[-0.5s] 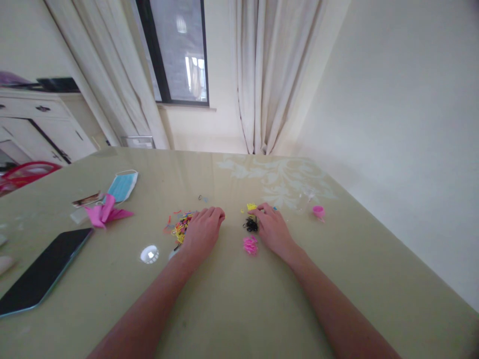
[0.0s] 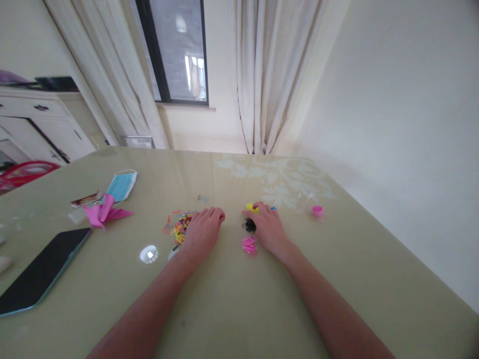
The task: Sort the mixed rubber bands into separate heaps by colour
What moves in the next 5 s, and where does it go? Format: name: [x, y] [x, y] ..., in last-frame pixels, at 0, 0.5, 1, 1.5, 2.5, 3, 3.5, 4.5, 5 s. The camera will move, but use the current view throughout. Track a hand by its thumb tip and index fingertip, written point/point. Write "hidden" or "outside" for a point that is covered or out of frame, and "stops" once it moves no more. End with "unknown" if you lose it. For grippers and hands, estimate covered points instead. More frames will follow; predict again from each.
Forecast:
yellow rubber band: hidden hidden hidden [239, 220] [257, 205] hidden hidden hidden hidden
blue rubber band: hidden hidden hidden hidden hidden [232, 215] [242, 222] [275, 196] [271, 207]
left hand: [221, 217]/[222, 221] [221, 218]/[223, 221] [222, 218]/[224, 221] [238, 222]/[237, 220] [205, 216]/[205, 220] [228, 214]/[229, 216] [238, 220]/[239, 220] [202, 216]/[204, 218] [199, 216]/[201, 220]
right hand: [262, 222]/[244, 212] [270, 219]/[256, 215] [267, 218]/[255, 217] [242, 221]/[239, 221] [261, 203]/[259, 207] [256, 210]/[253, 208] [248, 222]/[245, 224] [280, 200]/[277, 202] [276, 206]/[271, 208]

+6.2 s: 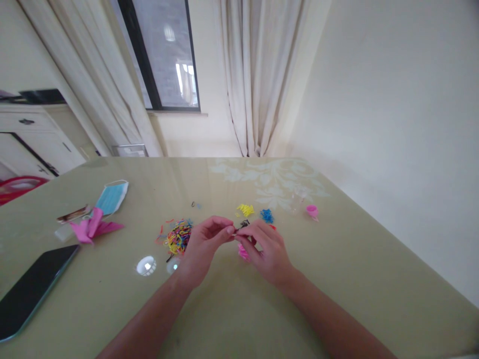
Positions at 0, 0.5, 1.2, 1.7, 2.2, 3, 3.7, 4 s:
black rubber band: [236, 230] [244, 227] [254, 214] [246, 222] hidden hidden hidden hidden
red rubber band: hidden hidden hidden hidden hidden [236, 225] [264, 224] [273, 228]
left hand: [235, 228]/[231, 226] [226, 220]/[228, 225] [193, 225]/[196, 229] [195, 219]/[201, 219] [197, 215]/[203, 214] [231, 224]/[232, 225] [190, 228]/[193, 231] [196, 222]/[197, 225]
right hand: [237, 237]/[235, 236] [248, 227]/[245, 230] [259, 216]/[258, 218] [250, 222]/[246, 224] [251, 219]/[246, 222] [244, 229]/[237, 229] [270, 219]/[260, 226] [274, 225]/[271, 228]

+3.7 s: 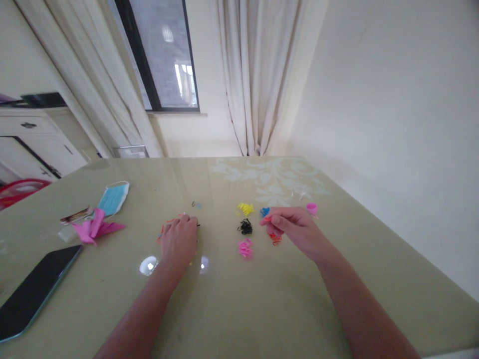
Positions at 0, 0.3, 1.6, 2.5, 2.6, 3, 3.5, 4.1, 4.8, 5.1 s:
red rubber band: [263, 222] [273, 226] hidden hidden hidden hidden hidden hidden hidden hidden
black rubber band: [198, 225] [200, 221] [238, 232] [272, 217] [266, 217] [247, 224] hidden hidden hidden hidden
yellow rubber band: hidden hidden hidden hidden hidden hidden [206, 217] [234, 227] [239, 231] [256, 215]
left hand: [191, 227]/[194, 230] [197, 221]/[198, 225] [237, 234]/[235, 231] [200, 228]/[203, 232] [200, 227]/[202, 231] [199, 221]/[202, 221] [200, 219]/[204, 220] [231, 225]/[230, 224] [235, 226]/[234, 231] [209, 224]/[209, 225]
right hand: [270, 217]/[259, 224] [274, 224]/[271, 226] [243, 237]/[242, 228] [274, 218]/[267, 223] [268, 217]/[265, 220] [249, 223]/[247, 225] [254, 218]/[250, 221] [239, 235]/[239, 229] [246, 229]/[243, 239] [261, 215]/[257, 229]

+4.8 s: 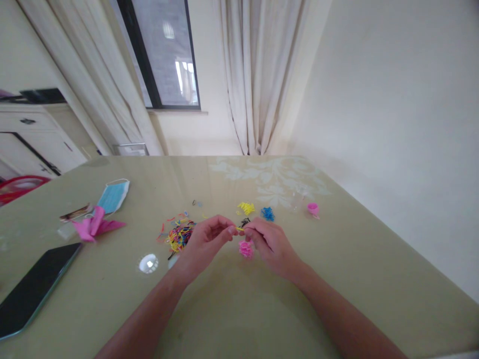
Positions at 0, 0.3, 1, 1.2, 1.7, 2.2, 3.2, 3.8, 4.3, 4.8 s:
yellow rubber band: [240, 230] [257, 214] [249, 202] hidden hidden hidden hidden hidden hidden hidden
blue rubber band: hidden hidden [212, 220] [219, 221] [238, 228] [240, 230] [266, 203] [267, 210] hidden hidden
left hand: [236, 226]/[235, 231] [209, 223]/[209, 224] [205, 221]/[208, 222] [214, 221]/[217, 223] [233, 228]/[236, 228] [235, 231]/[236, 232] [197, 218]/[200, 219] [218, 222]/[219, 222] [233, 232]/[231, 227] [238, 239]/[236, 229]
right hand: [247, 228]/[243, 239] [262, 214]/[258, 229] [252, 199]/[249, 202] [254, 199]/[250, 202] [239, 231]/[239, 226] [244, 230]/[239, 231] [270, 206]/[268, 205] [272, 208]/[267, 212] [248, 224]/[246, 222] [239, 237]/[237, 237]

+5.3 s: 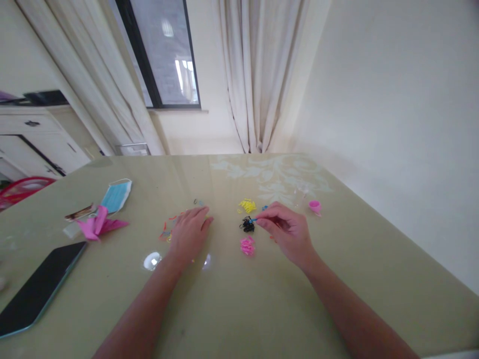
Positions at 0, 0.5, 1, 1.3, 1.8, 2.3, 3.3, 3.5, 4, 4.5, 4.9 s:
blue rubber band: [254, 219] [263, 213] [267, 199] [268, 207] hidden hidden hidden hidden hidden hidden hidden
yellow rubber band: hidden hidden hidden hidden [227, 216] [241, 229] [253, 207] [248, 203] hidden hidden hidden
black rubber band: hidden hidden hidden hidden hidden hidden hidden hidden [226, 215] [238, 230] [238, 226]
left hand: [209, 217]/[211, 211] [204, 219]/[211, 220] [204, 219]/[207, 222] [208, 213]/[212, 215] [227, 218]/[224, 215] [241, 230]/[235, 226] [197, 218]/[198, 222] [198, 215]/[200, 218] [224, 213]/[226, 210] [238, 225]/[238, 228] [238, 221]/[235, 230]
right hand: [257, 219]/[256, 220] [266, 215]/[264, 216] [272, 201]/[270, 203] [273, 205]/[270, 209] [268, 205]/[265, 206] [247, 229]/[243, 231] [256, 208]/[255, 210] [252, 202]/[250, 205] [250, 220]/[247, 218] [243, 233]/[241, 231] [244, 229]/[241, 235]

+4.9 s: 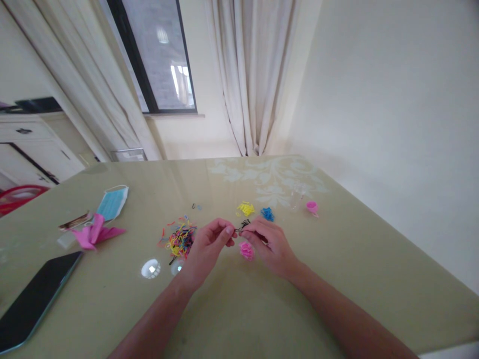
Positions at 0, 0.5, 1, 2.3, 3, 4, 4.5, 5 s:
red rubber band: hidden hidden hidden hidden [220, 220] [239, 231] stops
left hand: [236, 225]/[234, 234] [235, 225]/[231, 237] [235, 225]/[232, 234] [191, 228]/[193, 230] [216, 215]/[215, 217] [239, 232]/[237, 231] [240, 233]/[239, 232] [237, 231]/[236, 235]
right hand: [243, 233]/[240, 239] [244, 231]/[242, 245] [242, 231]/[240, 238] [256, 219]/[251, 217] [249, 223]/[244, 223] [245, 233]/[240, 231] [246, 232]/[241, 233] [245, 236]/[241, 242]

